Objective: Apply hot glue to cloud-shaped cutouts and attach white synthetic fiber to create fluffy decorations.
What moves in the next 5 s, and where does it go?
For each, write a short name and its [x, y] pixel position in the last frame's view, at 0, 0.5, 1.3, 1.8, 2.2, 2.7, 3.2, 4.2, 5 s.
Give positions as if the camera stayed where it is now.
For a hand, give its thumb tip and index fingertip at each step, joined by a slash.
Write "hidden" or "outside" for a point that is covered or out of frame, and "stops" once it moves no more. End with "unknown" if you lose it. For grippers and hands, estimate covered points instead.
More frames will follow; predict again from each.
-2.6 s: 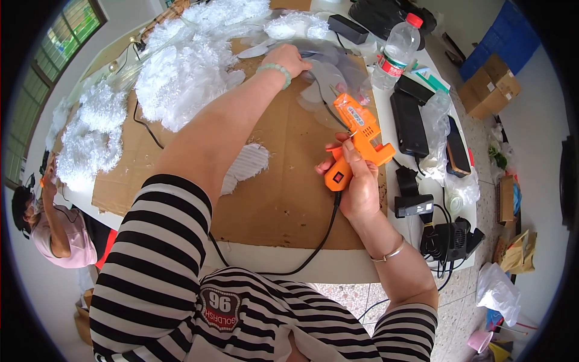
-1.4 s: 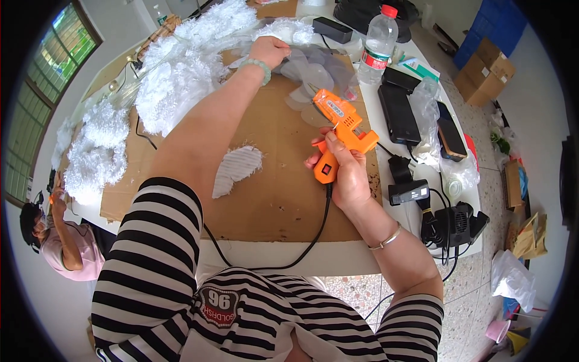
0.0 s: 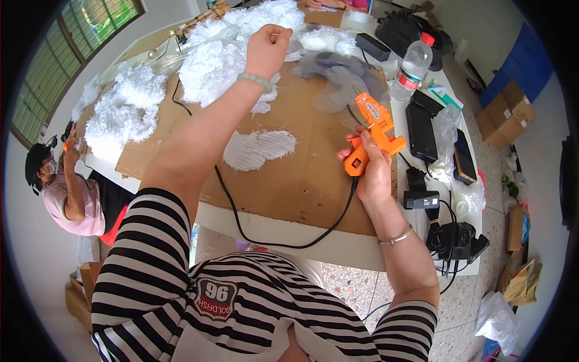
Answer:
sheer mesh cutout: [291, 46] [250, 117] [256, 133] [271, 145] [272, 145] [267, 147] stops
left hand: [289, 31]/[285, 34] [265, 76]/[267, 69] [258, 114]/[259, 109] [257, 155]/[253, 135] [257, 153]/[252, 132] [256, 138]/[256, 129] [243, 151]/[254, 145] [247, 167]/[257, 159] [245, 171]/[253, 161]

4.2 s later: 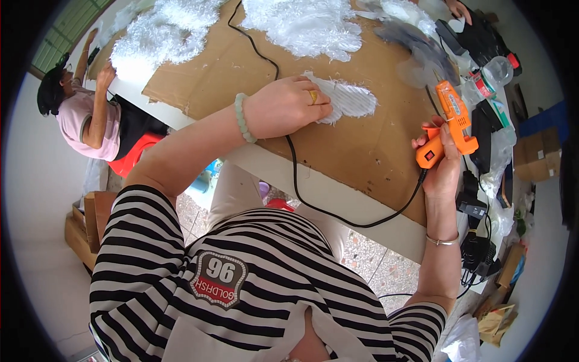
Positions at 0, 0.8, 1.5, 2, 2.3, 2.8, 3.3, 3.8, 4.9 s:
orange hot glue gun: [452, 125] [453, 122] [454, 121] [455, 105] [428, 79] [422, 83] [420, 83] [423, 79] [420, 78]
left hand: [312, 113]/[326, 108] [309, 118]/[322, 109] [306, 122]/[319, 113] [306, 124]/[320, 114] [306, 126]/[320, 115] [302, 125]/[318, 115] [307, 123]/[315, 115] [304, 127]/[317, 117] [319, 146]/[337, 121]
right hand: [445, 125]/[433, 116] [448, 126]/[434, 116] [449, 127]/[436, 116] [452, 110]/[435, 101] [423, 81]/[407, 76] [416, 85]/[400, 81] [414, 87]/[399, 82] [416, 87]/[403, 80] [419, 89]/[401, 84]

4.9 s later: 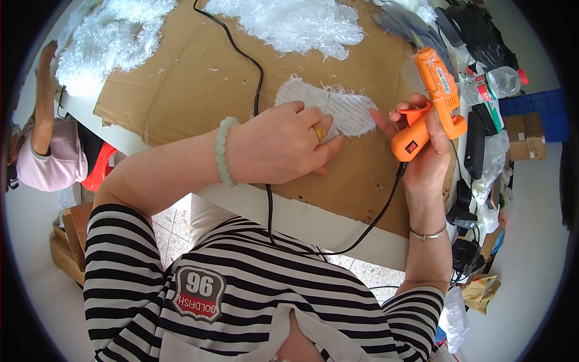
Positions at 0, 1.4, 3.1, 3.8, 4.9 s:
orange hot glue gun: [437, 98] [407, 133] [378, 115] [380, 116] [393, 124]
sheer mesh cutout: [337, 107] [325, 109] [316, 109] stops
left hand: [310, 167]/[332, 139] [308, 183]/[320, 154] [304, 170]/[300, 161] [305, 171]/[301, 162] [306, 182]/[314, 154]
right hand: [435, 112]/[411, 98] [396, 167]/[402, 146] [371, 144]/[377, 128] [374, 146]/[382, 129] [389, 154]/[391, 134]

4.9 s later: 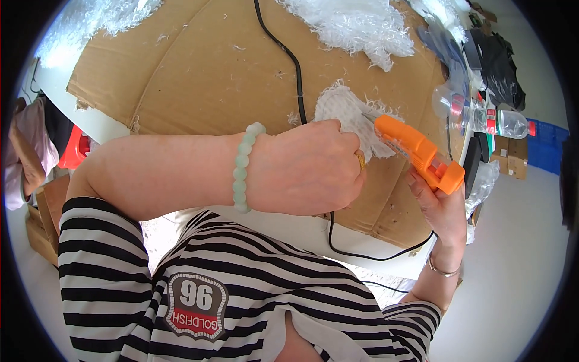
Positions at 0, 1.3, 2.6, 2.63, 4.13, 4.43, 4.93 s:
orange hot glue gun: [419, 150] [410, 137] [427, 163] [428, 163] [437, 161] [450, 167] [436, 147]
sheer mesh cutout: [353, 118] [352, 118] [356, 117] [357, 117] [360, 119] [367, 125] [364, 119]
left hand: [326, 194]/[339, 167] [324, 195]/[339, 167] [324, 195]/[341, 168] [324, 195]/[341, 167] [334, 190]/[344, 162] [335, 184]/[355, 165] [333, 173]/[349, 159]
right hand: [409, 178]/[414, 159] [401, 167]/[409, 151] [413, 182]/[420, 168] [414, 182]/[421, 169] [423, 182]/[426, 171] [447, 179]/[430, 169] [435, 148]/[416, 149]

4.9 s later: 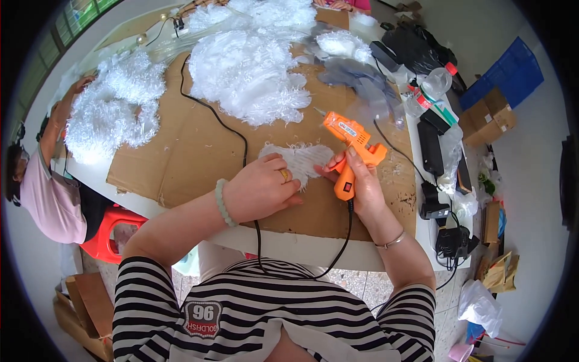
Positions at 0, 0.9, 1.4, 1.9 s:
orange hot glue gun: [354, 147] [354, 143] [348, 136] [343, 135]
sheer mesh cutout: [299, 160] [302, 162] [289, 165] [289, 165]
left hand: [291, 203]/[294, 188] [294, 189]/[293, 183] [194, 200]/[198, 186] [194, 193]/[196, 187]
right hand: [352, 148]/[340, 158] [348, 140]/[334, 147] [343, 134]/[327, 139] [340, 133]/[327, 136]

